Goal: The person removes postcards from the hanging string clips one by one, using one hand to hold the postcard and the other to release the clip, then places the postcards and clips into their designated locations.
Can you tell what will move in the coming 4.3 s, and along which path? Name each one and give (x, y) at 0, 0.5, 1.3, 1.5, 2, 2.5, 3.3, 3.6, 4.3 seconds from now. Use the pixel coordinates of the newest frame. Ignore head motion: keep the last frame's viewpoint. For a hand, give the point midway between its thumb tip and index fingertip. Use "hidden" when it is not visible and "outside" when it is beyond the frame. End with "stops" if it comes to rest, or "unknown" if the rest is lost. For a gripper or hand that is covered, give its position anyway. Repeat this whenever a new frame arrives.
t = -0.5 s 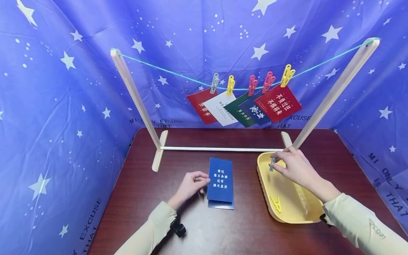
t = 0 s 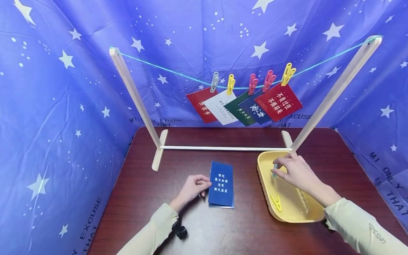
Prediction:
teal clothespin: (275, 171) (277, 178) (279, 186) (280, 188) (283, 194) (286, 201) (290, 206) stops
right hand: (279, 169) (280, 174) (282, 181) (283, 183) (286, 189) (287, 195) (290, 199) stops

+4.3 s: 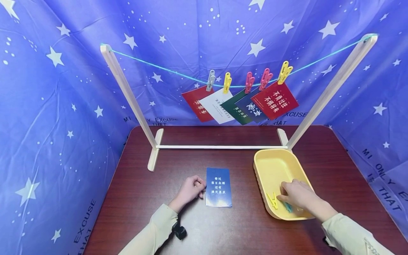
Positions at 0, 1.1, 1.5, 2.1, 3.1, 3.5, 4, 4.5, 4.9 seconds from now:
left hand: (210, 186) (207, 177) (206, 171) (207, 156) (201, 124) (202, 117) (204, 116) (201, 118) (201, 119)
right hand: (287, 199) (282, 182) (272, 177) (263, 160) (241, 126) (234, 99) (220, 74) stops

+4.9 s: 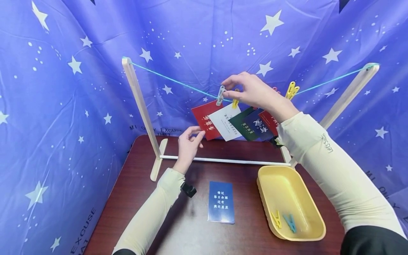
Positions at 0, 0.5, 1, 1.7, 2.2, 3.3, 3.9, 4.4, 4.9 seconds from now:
red postcard: (206, 120) (206, 121) (207, 120) (206, 120) (205, 120) (196, 121) (194, 122) (196, 125) (200, 129)
grey clothespin: (221, 96) (221, 97) (223, 96) (223, 97) (224, 96) (232, 93) (240, 97) (245, 105) (250, 113)
left hand: (209, 130) (209, 132) (209, 132) (206, 133) (204, 133) (194, 135) (193, 137) (194, 141) (197, 144)
right hand: (228, 90) (229, 92) (233, 91) (234, 93) (237, 90) (245, 89) (255, 95) (258, 105) (263, 113)

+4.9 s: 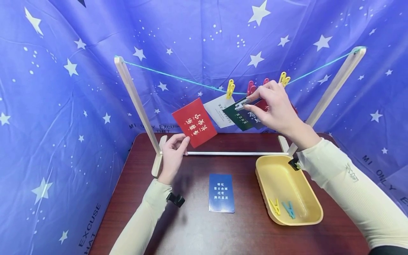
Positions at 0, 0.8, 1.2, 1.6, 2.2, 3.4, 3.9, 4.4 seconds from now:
red postcard: (194, 123) (201, 129) (202, 131) (207, 136) (212, 145) (219, 165) (221, 170) (221, 174)
grey clothespin: (241, 105) (246, 116) (249, 121) (251, 127) (256, 135) (269, 152) (275, 161) (279, 168)
left hand: (193, 138) (198, 143) (199, 145) (203, 150) (208, 157) (214, 174) (216, 178) (216, 181)
right hand: (253, 104) (258, 116) (259, 121) (261, 128) (265, 136) (273, 154) (281, 161) (284, 168)

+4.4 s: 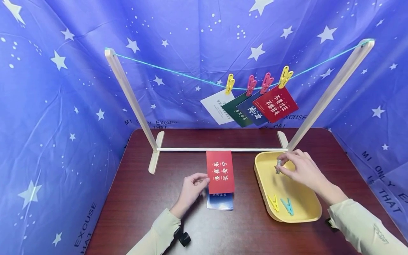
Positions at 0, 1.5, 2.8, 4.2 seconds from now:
red postcard: (220, 172) (219, 184) (219, 187) (220, 188)
grey clothespin: (279, 166) (285, 178) (297, 195) (298, 203)
left hand: (215, 180) (214, 190) stops
right hand: (284, 165) (290, 176) (301, 189) (302, 194)

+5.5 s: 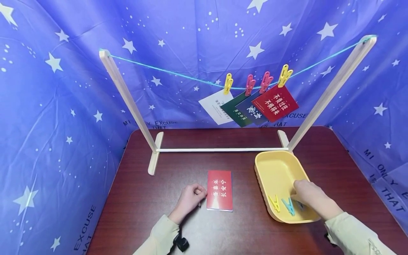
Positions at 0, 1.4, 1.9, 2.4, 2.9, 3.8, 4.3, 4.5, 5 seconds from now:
left hand: (211, 194) (207, 163) (211, 151) (213, 129) (217, 116) (216, 119) stops
right hand: (301, 196) (270, 144) (252, 123) (243, 88) (235, 76) (233, 83) (237, 83) (238, 83) (239, 81)

